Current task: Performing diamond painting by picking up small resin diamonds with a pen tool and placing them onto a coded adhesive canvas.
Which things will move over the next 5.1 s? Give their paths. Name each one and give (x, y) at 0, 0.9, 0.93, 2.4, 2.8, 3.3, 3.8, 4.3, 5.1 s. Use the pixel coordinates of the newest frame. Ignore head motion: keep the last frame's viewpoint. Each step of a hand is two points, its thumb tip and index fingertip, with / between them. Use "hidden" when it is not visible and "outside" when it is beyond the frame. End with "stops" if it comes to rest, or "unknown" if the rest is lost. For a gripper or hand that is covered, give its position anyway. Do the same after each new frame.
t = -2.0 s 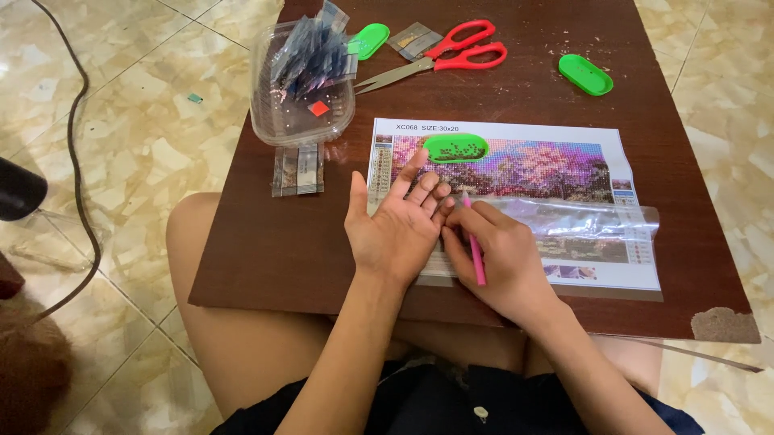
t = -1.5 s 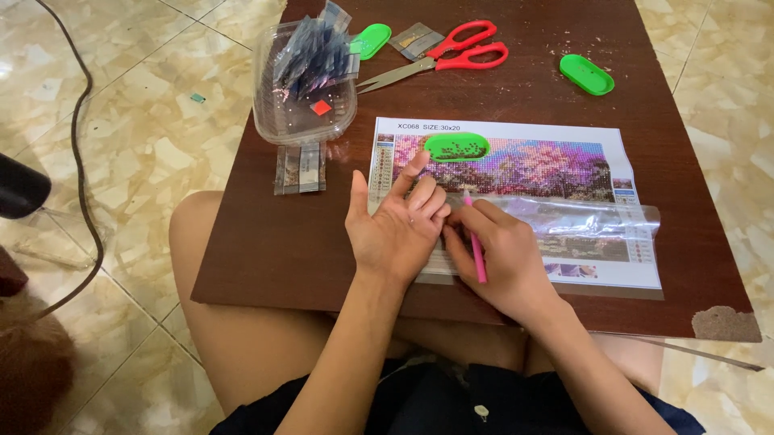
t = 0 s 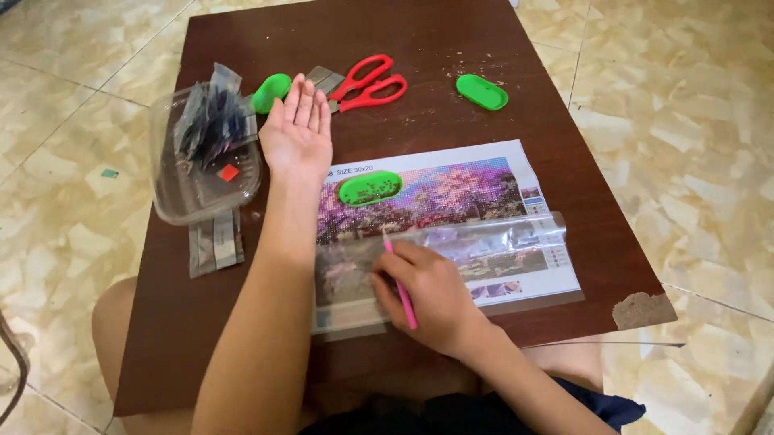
pink diamond painting pen: (399, 280) (399, 276) (399, 277) (400, 278) (401, 277) (402, 277) (415, 265) (452, 239) (425, 172)
green tray with dark diamonds: (370, 187) (370, 187) (370, 187) (370, 187) (370, 187) (370, 187) (370, 187) (370, 187) (389, 182)
left hand: (278, 101)/(300, 79) (303, 67)/(362, 79) (304, 67)/(364, 78) (341, 165)/(325, 132) (353, 142)/(332, 116) (349, 133)/(331, 116) (318, 154)/(328, 169) (350, 285)/(355, 246) (352, 283)/(366, 252)
right hand: (377, 277)/(381, 278) (375, 270)/(384, 275) (375, 270)/(384, 275) (374, 273)/(382, 279) (375, 272)/(382, 278) (378, 273)/(382, 275) (386, 258)/(388, 258) (422, 219)/(418, 220) (388, 203)/(401, 173)

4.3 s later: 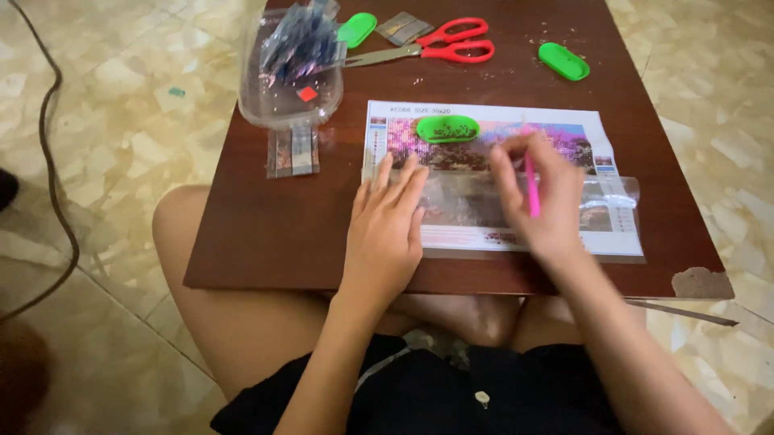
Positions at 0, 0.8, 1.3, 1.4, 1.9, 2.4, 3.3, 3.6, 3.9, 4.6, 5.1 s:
pink diamond painting pen: (530, 173) (506, 108) (526, 119) (537, 122) (537, 130) (538, 127) (576, 119) (569, 113) (558, 115) (561, 116) (495, 120)
green tray with dark diamonds: (449, 128) (462, 119) (481, 127) (489, 128) (487, 134) (483, 129) (490, 145) stops
diamond painting canvas: (496, 178) (496, 178) (496, 178) (496, 178) (496, 173) (491, 188) (492, 195) stops
left hand: (417, 209)/(426, 172) (419, 208)/(434, 182) (429, 201)/(432, 182) (433, 193)/(428, 168) (438, 170)/(413, 131) (437, 192)/(413, 151) (436, 190)/(412, 149) (439, 192)/(413, 153) stops
right hand: (503, 149)/(496, 153) (459, 139)/(481, 108) (488, 148)/(498, 113) (497, 148)/(509, 115) (495, 157)/(507, 122) (487, 149)/(503, 116) (557, 101)/(537, 95) (533, 112)/(525, 121) (523, 119)/(521, 129) (524, 119)/(520, 131) (456, 127)/(456, 136)

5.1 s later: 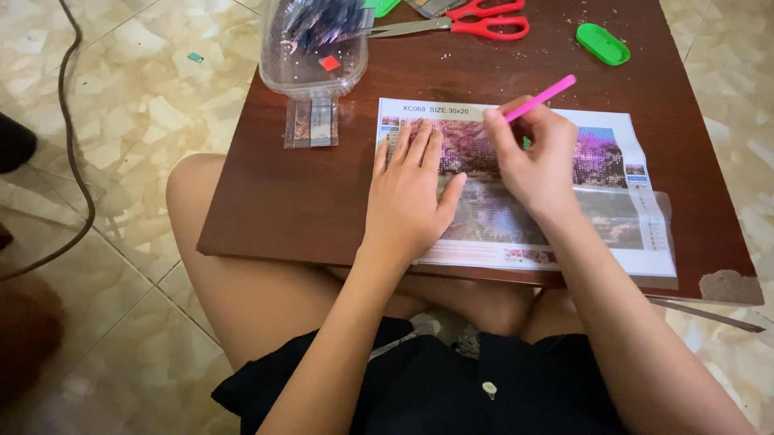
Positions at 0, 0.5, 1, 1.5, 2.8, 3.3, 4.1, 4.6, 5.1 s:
pink diamond painting pen: (530, 105) (532, 107) (601, 117) (574, 92) (523, 112) (536, 113) (503, 126) (495, 129) (495, 111)
right hand: (489, 110)/(487, 120) (490, 110)/(488, 120) (575, 98)/(563, 131) (537, 95)/(532, 111) (485, 113)/(483, 130) (492, 112)/(494, 121) (477, 123)/(471, 138) (472, 126)/(466, 137) (466, 118)/(465, 132)

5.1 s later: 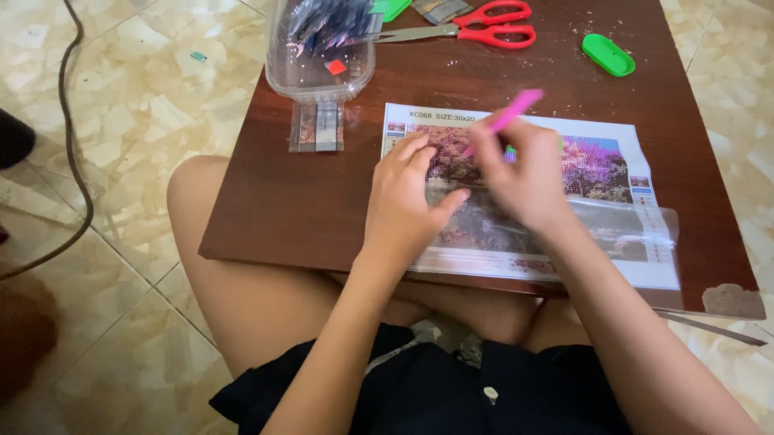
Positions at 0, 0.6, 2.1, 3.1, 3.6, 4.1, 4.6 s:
pink diamond painting pen: (503, 121) (574, 107) (503, 146) (498, 148) (497, 149) (572, 135) (589, 137)
left hand: (465, 195)/(435, 154) (467, 192)/(458, 174) (465, 195)/(429, 156) (465, 193)/(428, 156) (459, 195)/(431, 156) (465, 193)/(429, 149) (486, 184)/(459, 148)
right hand: (473, 128)/(472, 141) (550, 100)/(538, 116) (476, 142)/(470, 157) (473, 145)/(467, 157) (471, 149)/(468, 159) (556, 118)/(532, 136) (570, 116)/(565, 108)

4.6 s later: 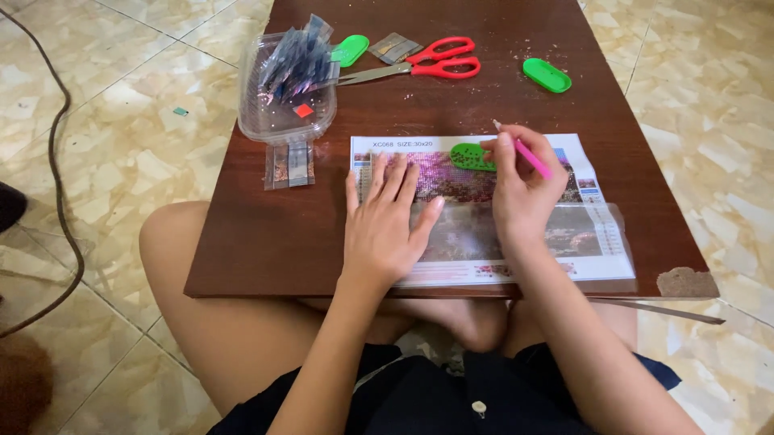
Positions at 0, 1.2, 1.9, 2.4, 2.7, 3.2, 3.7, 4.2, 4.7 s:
pink diamond painting pen: (524, 150) (501, 143) (443, 157) (433, 154) (432, 150) (428, 158) (469, 156) (455, 170) (455, 171)
green tray with dark diamonds: (481, 157) (468, 157) (415, 173) (389, 179) stops
left hand: (441, 201)/(416, 171) (447, 208)/(410, 155) (414, 195)/(380, 154) (393, 205)/(371, 158) (398, 196)/(370, 156) (396, 197)/(373, 159) (390, 195)/(363, 160) stops
right hand: (504, 134)/(499, 127) (466, 178)/(480, 129) (415, 195)/(417, 148) (415, 162)/(409, 139) (417, 149)/(408, 145) (409, 159)/(408, 167) (453, 155)/(442, 165) (437, 171)/(432, 178) (435, 168)/(431, 177)

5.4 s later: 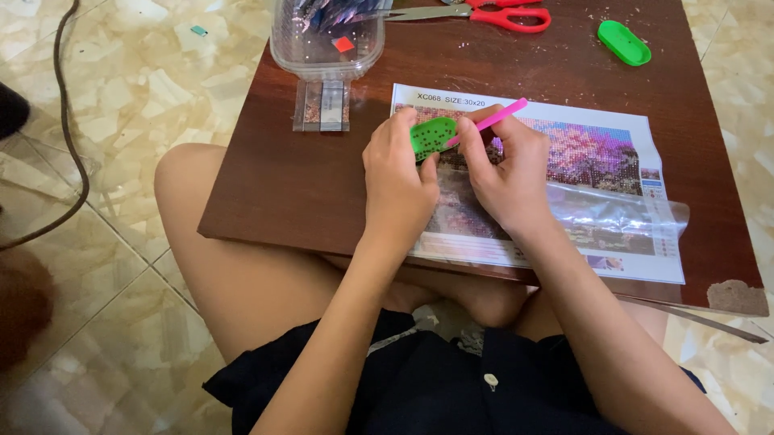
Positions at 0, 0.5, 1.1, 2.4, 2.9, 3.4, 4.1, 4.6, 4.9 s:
pink diamond painting pen: (486, 123) (531, 131) (521, 136) (487, 116) (529, 134) (521, 136) (489, 118) (503, 117) (521, 135)
right hand: (463, 116)/(456, 131) (512, 125)/(499, 136) (502, 135)/(492, 145) (470, 110)/(459, 122) (508, 125)/(497, 140) (503, 130)/(491, 141) (471, 112)/(460, 123) (484, 110)/(472, 122) (503, 127)/(490, 140)

